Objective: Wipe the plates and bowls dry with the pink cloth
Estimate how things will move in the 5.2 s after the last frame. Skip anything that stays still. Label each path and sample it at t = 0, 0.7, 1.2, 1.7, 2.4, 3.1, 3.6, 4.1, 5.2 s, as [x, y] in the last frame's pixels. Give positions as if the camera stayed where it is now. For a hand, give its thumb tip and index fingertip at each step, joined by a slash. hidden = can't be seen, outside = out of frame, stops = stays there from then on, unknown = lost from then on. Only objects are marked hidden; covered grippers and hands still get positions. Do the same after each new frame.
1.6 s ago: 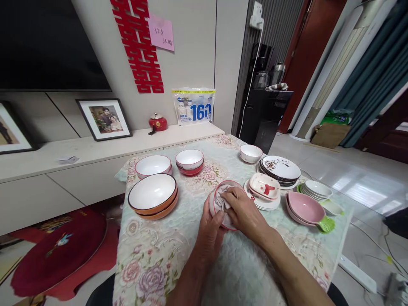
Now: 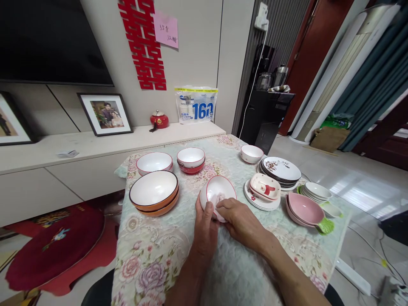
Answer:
white floral bowl with red rim: [218, 196] [219, 195] [219, 196] [219, 196] [222, 194] [223, 197] [228, 209] [224, 203] [240, 218]
pale pink cloth: [218, 204] [221, 208] [219, 203] [220, 202] [222, 201] [220, 205] [225, 201] [247, 192] [245, 192]
left hand: [210, 201]/[204, 189] [214, 202]/[204, 189] [212, 201]/[207, 189] [208, 200]/[209, 190] [214, 201]/[210, 190] [215, 201]/[211, 193] [227, 205]/[224, 199] [231, 214]/[212, 194] [242, 239]/[236, 202]

